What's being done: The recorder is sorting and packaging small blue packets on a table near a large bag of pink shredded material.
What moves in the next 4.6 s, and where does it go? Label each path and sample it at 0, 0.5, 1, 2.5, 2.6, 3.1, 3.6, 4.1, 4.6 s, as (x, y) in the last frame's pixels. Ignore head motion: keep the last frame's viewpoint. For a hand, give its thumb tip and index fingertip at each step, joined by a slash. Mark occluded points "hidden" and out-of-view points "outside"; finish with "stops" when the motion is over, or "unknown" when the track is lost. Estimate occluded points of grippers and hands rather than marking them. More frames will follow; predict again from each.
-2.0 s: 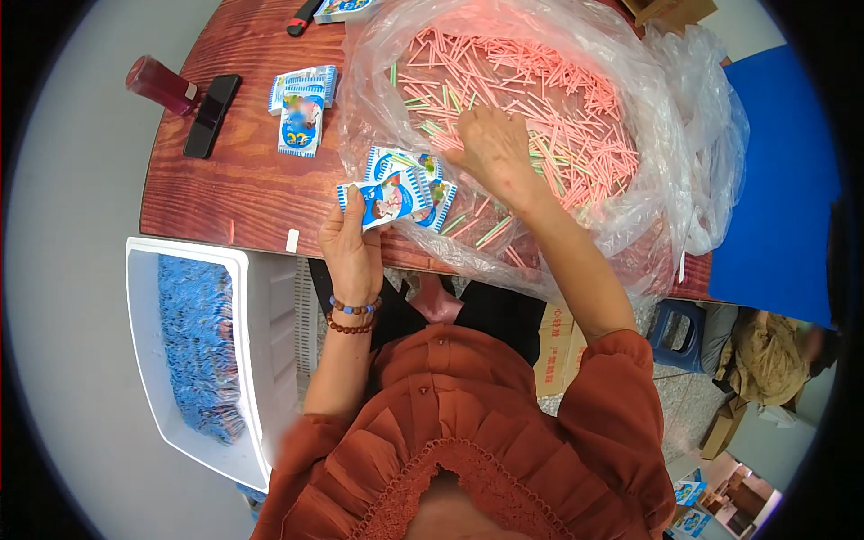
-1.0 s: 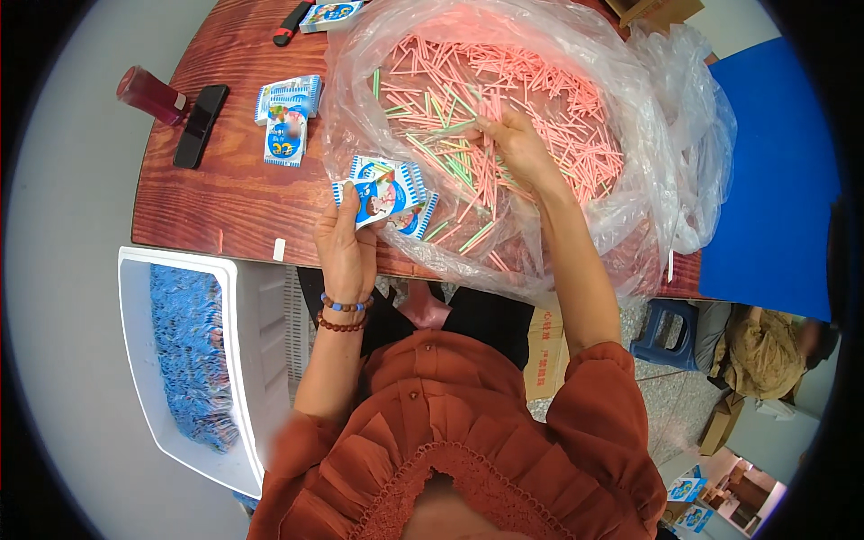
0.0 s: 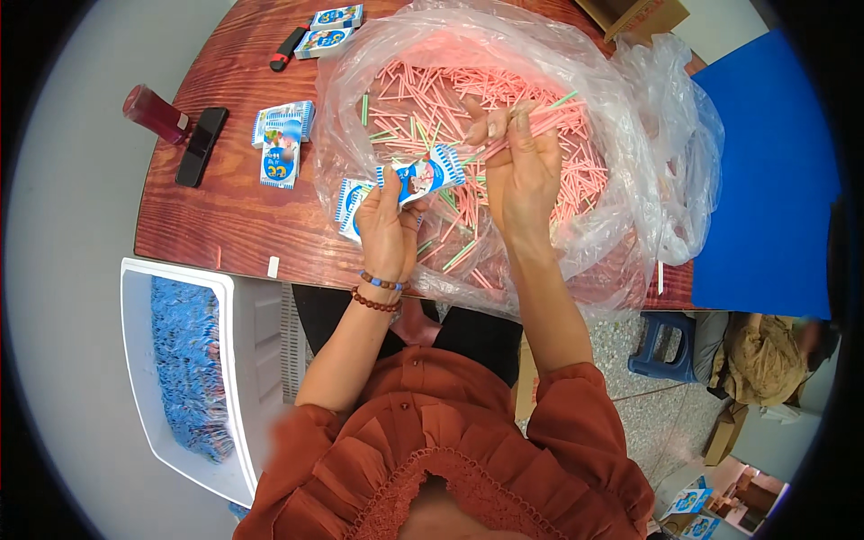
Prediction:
blue and white candy packet: (421, 175) (433, 177) (436, 164) (288, 168) (278, 162) stops
blue and white candy packet: (358, 212) (358, 212) (358, 212) (358, 212) (358, 212) (358, 212) (373, 223) (354, 200) (392, 212)
bunch of pink and green candy sticks: (535, 124) (504, 143) hidden hidden hidden hidden hidden hidden hidden
left hand: (385, 172)/(409, 176) (396, 170)/(420, 169) (403, 160)/(424, 155) (271, 200)/(283, 184) (261, 200)/(266, 186) (273, 186)/(258, 183) (364, 212)/(343, 201) (355, 198)/(352, 187) (380, 198)/(383, 191)
right hand: (523, 112)/(508, 119) (489, 136)/(465, 131) (473, 144)/(467, 110) (305, 148)/(307, 159) (291, 141)/(295, 153) (355, 169)/(362, 164) (400, 212)/(412, 198) (403, 183)/(408, 171) (420, 198)/(417, 192)

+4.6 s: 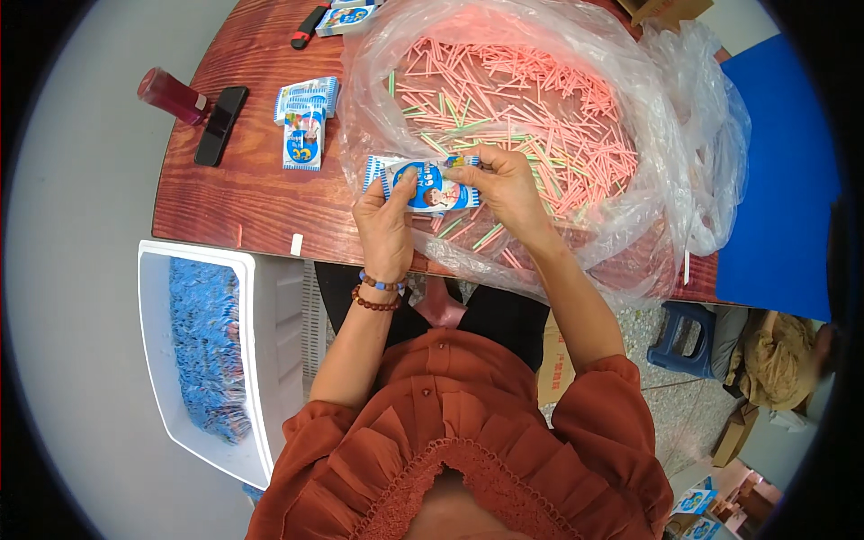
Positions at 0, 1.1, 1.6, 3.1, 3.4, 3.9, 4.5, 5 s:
blue and white candy packet: (424, 186) (438, 190) (399, 194) (418, 181) (412, 181) (401, 186) (431, 157) (424, 165)
bunch of pink and green candy sticks: hidden hidden hidden (498, 97) (495, 77) (476, 87) (526, 90) (488, 127)
left hand: (409, 174)/(412, 167) (407, 179)/(426, 178) (368, 188)/(391, 188) (383, 176)/(404, 176) (380, 178)/(398, 178) (372, 180)/(391, 177) (396, 156)/(421, 160) (396, 160)/(418, 159)
right hand: (450, 175)/(447, 169) (471, 208)/(469, 185) (442, 106)/(478, 83) (488, 95)/(493, 97) (493, 73)/(493, 81) (486, 94)/(483, 85) (527, 74)/(508, 85) (476, 119)/(457, 111)

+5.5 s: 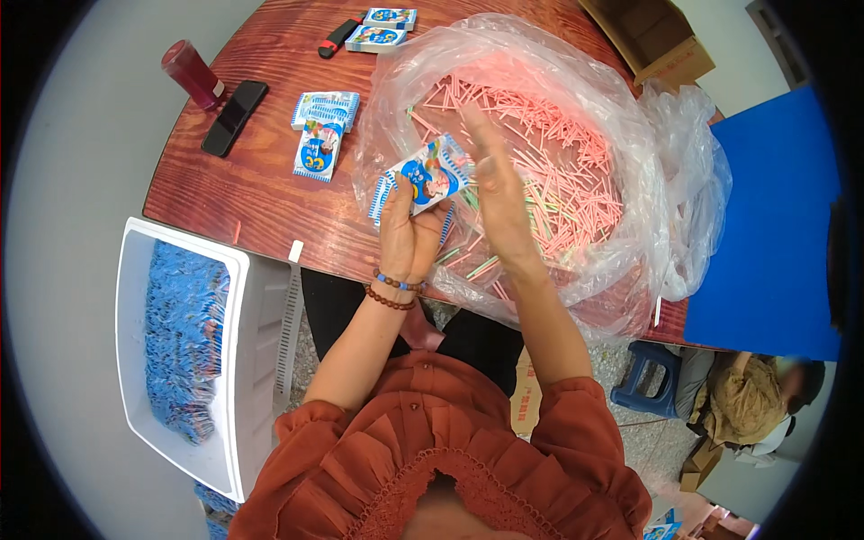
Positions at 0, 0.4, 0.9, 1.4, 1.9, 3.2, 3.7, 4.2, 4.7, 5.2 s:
blue and white candy packet: (431, 174) (369, 164) (323, 156) stops
blue and white candy packet: hidden (410, 216) (410, 216) (415, 210) (409, 198) (454, 213) (452, 206) (441, 205) (442, 202) (428, 197)
left hand: (400, 175)/(418, 164) (345, 183)/(361, 167) (306, 187)/(287, 176) (399, 209)/(378, 189) (404, 192)/(397, 182) (433, 200)/(434, 193) (421, 190)/(437, 198) (417, 190)/(432, 205) (412, 190)/(428, 201) (407, 190)/(424, 195)
right hand: (481, 156)/(458, 126) (398, 162)/(391, 164) (346, 138)/(353, 142) (437, 216)/(450, 198) (443, 190)/(443, 186) (473, 203)/(468, 206) (493, 220)/(493, 203) (544, 197)/(539, 189) (546, 121)/(547, 114) (565, 59)/(567, 56)

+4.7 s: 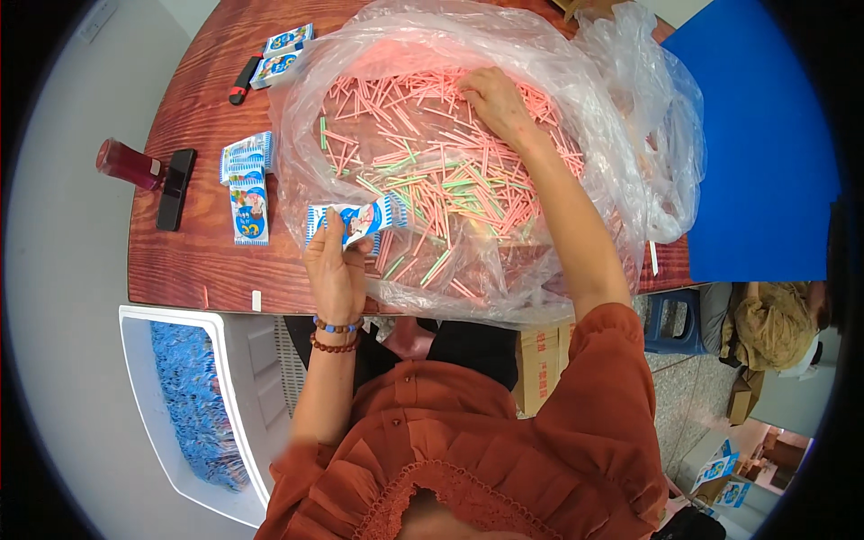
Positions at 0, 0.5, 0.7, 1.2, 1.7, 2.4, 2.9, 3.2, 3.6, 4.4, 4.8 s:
blue and white candy packet: (359, 220) (346, 222) (346, 225) (355, 225) (387, 197) (366, 191) (379, 183) (365, 197) (364, 211) (373, 229) (375, 228)
large clear plastic bag of candy sticks: (456, 159) (459, 146) (458, 150) (454, 151) (460, 157) (424, 153) (448, 163) (440, 157) (457, 166) stops
left hand: (331, 215)/(351, 221) (327, 217)/(345, 216) (326, 219)/(344, 218) (337, 217)/(353, 216) (346, 191)/(359, 192) (345, 179)/(357, 182) (353, 172)/(366, 176) (337, 185)/(351, 187) (338, 203)/(349, 201) (342, 226)/(351, 220) (344, 225)/(352, 219)
right hand: (467, 89)/(467, 82) (468, 16)/(473, 13) (487, 31)/(483, 24) (440, 43)/(451, 38) (444, 76)/(429, 64) (400, 93)/(410, 69) (422, 61)/(436, 49) (506, 58)/(492, 41) (476, 93)/(478, 87) (456, 121)/(453, 104) (452, 113)/(458, 98)

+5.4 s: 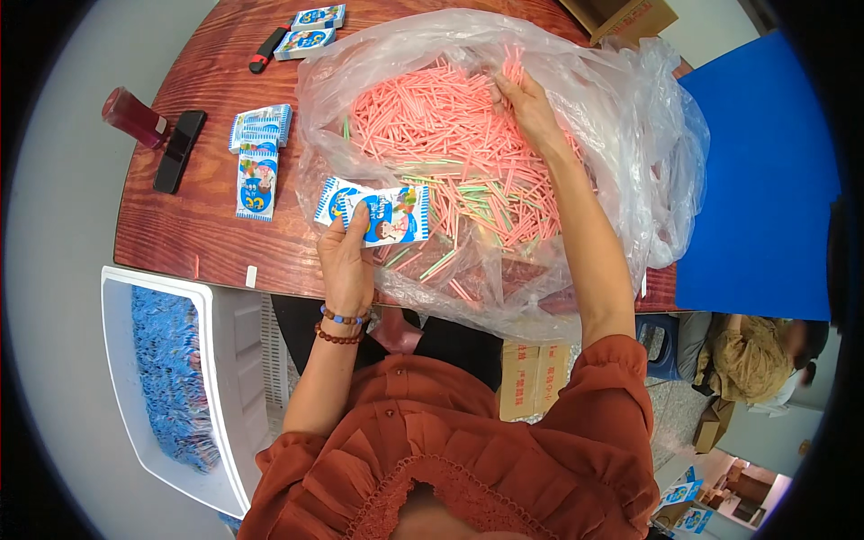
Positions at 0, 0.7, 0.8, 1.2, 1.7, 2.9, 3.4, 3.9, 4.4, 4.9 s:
blue and white candy packet: (389, 215) (393, 216) (392, 216) (380, 214) (383, 215) (374, 204) (354, 216) (366, 225) (377, 225) (372, 230)
bunch of pink candy sticks: (512, 70) (471, 77) (465, 78) (445, 83) (469, 84) (477, 168) (457, 204) (428, 224) (492, 190) (447, 211)
left hand: (361, 210)/(369, 203) (364, 209)/(369, 202) (363, 208)/(369, 201) (357, 207)/(363, 200) (358, 210)/(364, 203) (344, 197)/(360, 196) (328, 208)/(347, 205) (334, 217)/(355, 214) stops
right hand: (502, 74)/(492, 77) (421, 100)/(436, 94) (415, 106)/(429, 100) (444, 108)/(445, 98) (460, 83)/(457, 78) (485, 158)/(458, 153) (429, 206)/(420, 202) (409, 227)/(407, 219) (465, 201)/(443, 199) (455, 197)/(439, 179)

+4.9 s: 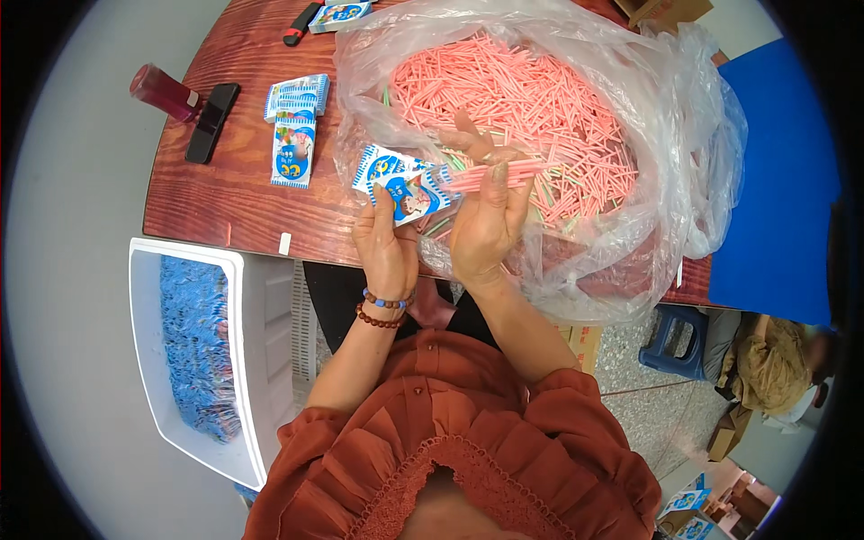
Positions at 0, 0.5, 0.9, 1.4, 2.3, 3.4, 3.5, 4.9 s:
blue and white candy packet: (412, 196) (408, 187) (392, 163) (316, 174) (282, 174) stops
blue and white candy packet: (382, 170) (382, 170) (382, 170) (382, 170) (398, 182) (397, 201) (397, 200) (381, 198)
left hand: (376, 188)/(400, 179) (374, 183)/(399, 166) (363, 176)/(382, 155) (297, 198)/(304, 181) (389, 176)/(365, 160) (376, 186)/(382, 179) (376, 188)/(382, 180) (354, 188)/(370, 181)
right hand: (499, 162)/(483, 144) (437, 167)/(435, 133) (411, 175)/(409, 145) (331, 159)/(328, 163) (425, 183)/(437, 161) (417, 189)/(415, 189) (417, 190)/(416, 191) (459, 83)/(464, 80)

